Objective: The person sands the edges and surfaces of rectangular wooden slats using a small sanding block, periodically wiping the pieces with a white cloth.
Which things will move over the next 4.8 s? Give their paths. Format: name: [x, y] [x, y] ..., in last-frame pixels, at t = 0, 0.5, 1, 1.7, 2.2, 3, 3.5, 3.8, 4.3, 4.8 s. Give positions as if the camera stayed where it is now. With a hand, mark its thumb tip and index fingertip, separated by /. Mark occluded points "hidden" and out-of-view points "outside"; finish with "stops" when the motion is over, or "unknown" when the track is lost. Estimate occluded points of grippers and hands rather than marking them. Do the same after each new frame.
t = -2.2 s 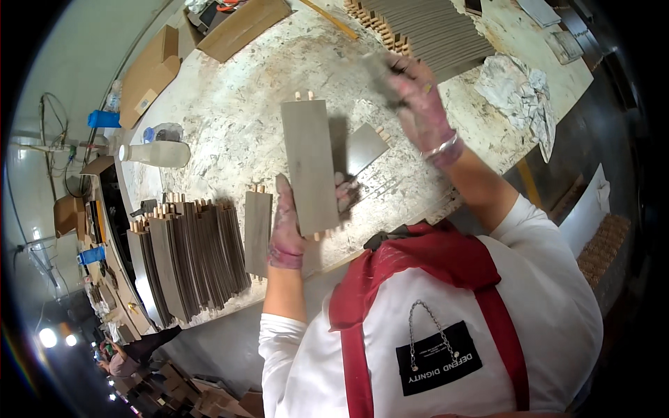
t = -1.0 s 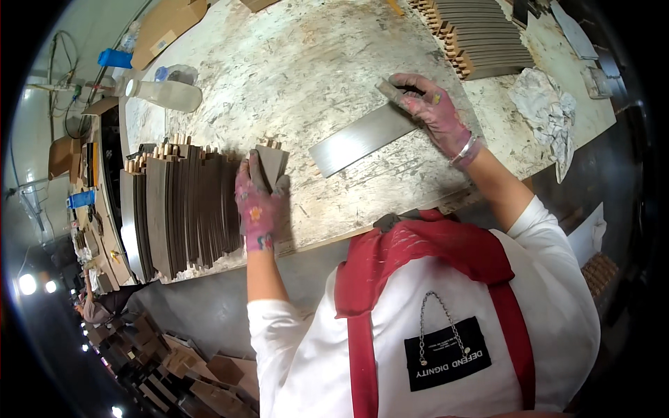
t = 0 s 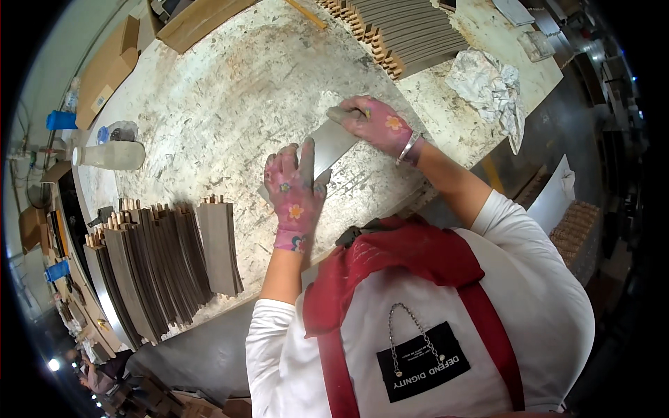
small gray sanding block: [339, 114] [334, 178] [336, 159] [286, 201] [320, 89] [368, 137] [270, 191] [253, 127] [257, 163] [295, 103]
gray wooden slat with dowels: [314, 157] [312, 156] [312, 156] [326, 161] [338, 153] [305, 145] [313, 140] [298, 150] [314, 139] [298, 155]
left hand: [322, 176]/[310, 142] [302, 157]/[305, 134] [302, 154]/[308, 134] [344, 156]/[332, 129] [350, 156]/[342, 134] [323, 151]/[312, 120] [354, 168]/[339, 142] [345, 168]/[325, 134] [316, 209]/[295, 180] [328, 153]/[305, 123]
right hand: [336, 121]/[344, 111] [346, 185]/[331, 180] [341, 165]/[329, 164] [306, 189]/[291, 187] [331, 100]/[319, 78] [367, 142]/[364, 125] [282, 188]/[272, 189] [253, 138]/[248, 119] [257, 165]/[256, 160] [298, 111]/[298, 93]

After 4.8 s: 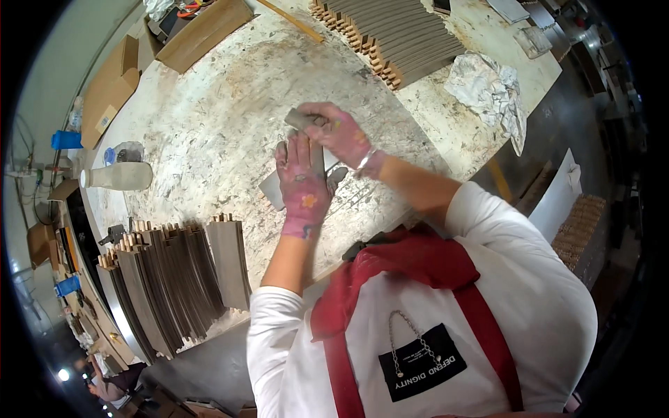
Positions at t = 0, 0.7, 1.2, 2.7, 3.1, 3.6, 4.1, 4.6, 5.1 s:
small gray sanding block: [300, 119] [358, 90] [346, 130] [442, 30] [447, 44] [352, 60] [426, 2] [413, 5] outside
gray wooden slat with dowels: [305, 170] [266, 217] [240, 265] [216, 265] stops
bundle of gray wooden slats: [421, 57] [421, 57] [421, 57] [405, 69] [390, 98] [304, 158] [279, 115] stops
left hand: [334, 167]/[310, 138] [282, 232]/[248, 207] [232, 255]/[226, 226] [406, 93]/[394, 47] [386, 136]/[367, 78] [313, 204]/[267, 158] [388, 65]/[353, 22] [377, 51]/[348, 15] [378, 59]/[344, 15]
right hand: [303, 127]/[303, 109] [362, 86]/[355, 78] [352, 144]/[344, 125] [451, 28]/[448, 23] [456, 42]/[442, 35] [357, 58]/[347, 52] outside [421, 2]/outside [458, 4]/outside

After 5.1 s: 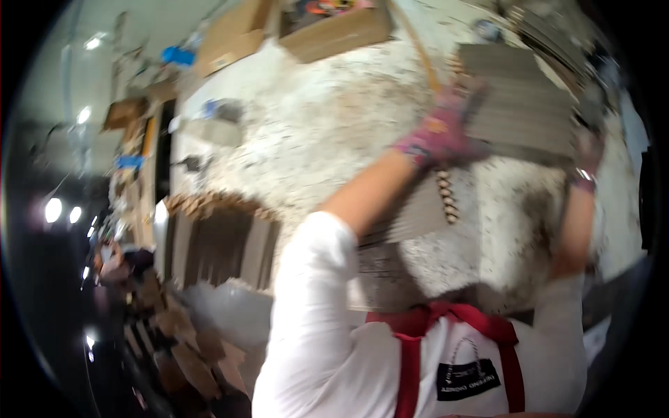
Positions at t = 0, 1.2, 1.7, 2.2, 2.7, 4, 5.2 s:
small gray sanding block: [591, 107] [570, 65] [535, 47] [555, 66] [399, 43] [411, 35] [490, 239]
bundle of gray wooden slats: [520, 123] [389, 202] stops
bundle of gray wooden slats: [502, 65] [502, 65] [506, 79] [503, 88] [366, 91] [359, 95] [354, 75]
long yellow stick: [415, 44] [415, 44] [415, 44] [415, 44] [415, 44] outside [456, 49]
left hand: [487, 157]/[478, 85] [466, 91]/[449, 29] [480, 100]/[484, 54] [472, 108]/[481, 56] [331, 120]/[334, 72] [311, 128]/[328, 81] [385, 264]/[391, 243]
right hand: [600, 126]/[591, 109] [576, 68]/[572, 57] [545, 46]/[537, 37] [561, 73]/[557, 57] [403, 52]/[398, 36] [403, 29]/[413, 29] [503, 250]/[487, 231]

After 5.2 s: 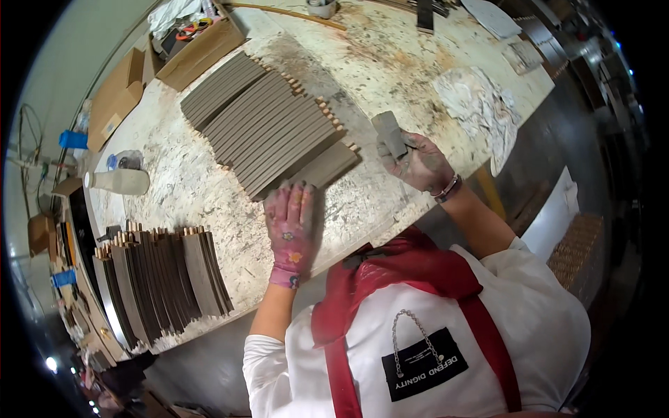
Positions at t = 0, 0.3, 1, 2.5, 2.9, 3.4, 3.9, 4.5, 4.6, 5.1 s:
small gray sanding block: [390, 134] [397, 161] [361, 165] [355, 162] [361, 166] [293, 239] [277, 233] [345, 164] [372, 157] [352, 155]
gray wooden slat with dowels: [317, 173] [322, 183] [334, 202] [327, 207] [328, 208] [332, 214] [326, 210] [325, 208] [327, 216] [308, 204]
left hand: [317, 216]/[309, 187] [324, 205]/[316, 171] [338, 221]/[331, 190] [329, 228]/[324, 204] [334, 230]/[336, 211] [368, 216]/[360, 193] [367, 207]/[351, 181] [333, 224]/[317, 192] [318, 229]/[316, 203] [312, 220]/[303, 187]
right hand: [406, 134]/[382, 130] [412, 157]/[388, 153] [356, 172]/[368, 164] [350, 174]/[349, 152] [362, 174]/[356, 169] [308, 239]/[293, 238] [289, 232]/[276, 232] [350, 176]/[340, 151] [376, 169]/[367, 142] [355, 162]/[355, 145]

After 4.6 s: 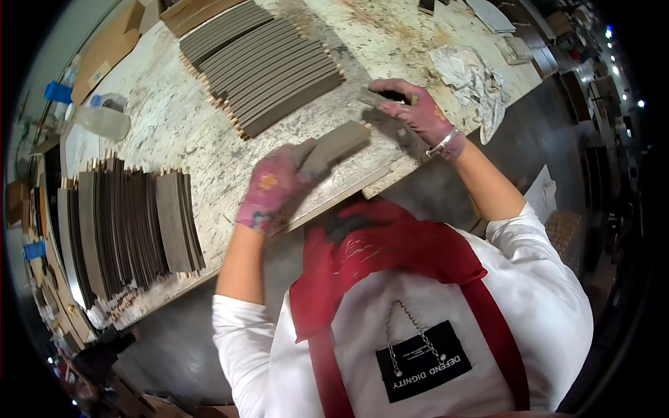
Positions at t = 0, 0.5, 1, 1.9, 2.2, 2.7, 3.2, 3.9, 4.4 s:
small gray sanding block: [374, 99] [350, 103] [361, 143] [282, 203] [344, 165] [313, 128] [289, 138] [355, 102] [369, 101]
gray wooden slat with dowels: [322, 155] [302, 144] [305, 156] [309, 160] [310, 163] [304, 164] [311, 162] [309, 162] [298, 164]
left hand: [311, 171]/[310, 146] [302, 167]/[297, 129] [322, 169]/[314, 141] [270, 169]/[274, 152] [269, 170]/[275, 153] [329, 181]/[307, 143] [297, 199]/[271, 164] [262, 231]/[239, 200] [267, 181]/[269, 175]
right hand: [378, 109]/[370, 86] [353, 107]/[352, 96] [365, 150]/[352, 132] [295, 207]/[279, 206] [354, 174]/[338, 171] [319, 140]/[316, 118] [293, 151]/[288, 129] [354, 104]/[353, 95] [383, 102]/[369, 89]

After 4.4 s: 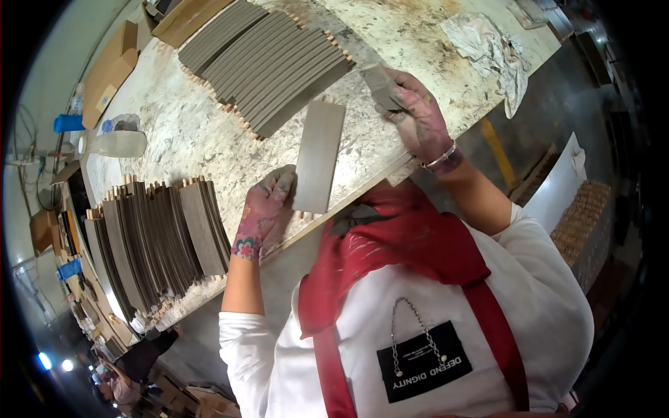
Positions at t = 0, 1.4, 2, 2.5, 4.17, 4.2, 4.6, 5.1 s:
small gray sanding block: [382, 87] [310, 140] [311, 135] [312, 133] [354, 119] [355, 118] [387, 90] [395, 98]
gray wooden slat with dowels: [319, 157] [321, 174] [317, 177] [314, 179] [202, 227] stops
gray wooden slat with dowels: hidden hidden hidden hidden [309, 97] [309, 97] [309, 97] [322, 113]
left hand: [289, 178]/[292, 170] [325, 219]/[305, 190] [262, 187]/[259, 187] [283, 197]/[268, 180] [219, 225]/[189, 211] [218, 224]/[189, 211] [235, 188]/[212, 170] [318, 141]/[306, 115]
right hand: [396, 87]/[380, 74] [318, 141]/[306, 127] [322, 128]/[306, 120] [325, 126]/[308, 117] [366, 113]/[353, 103] [365, 114]/[352, 104] [401, 87]/[386, 80] [404, 97]/[393, 91]

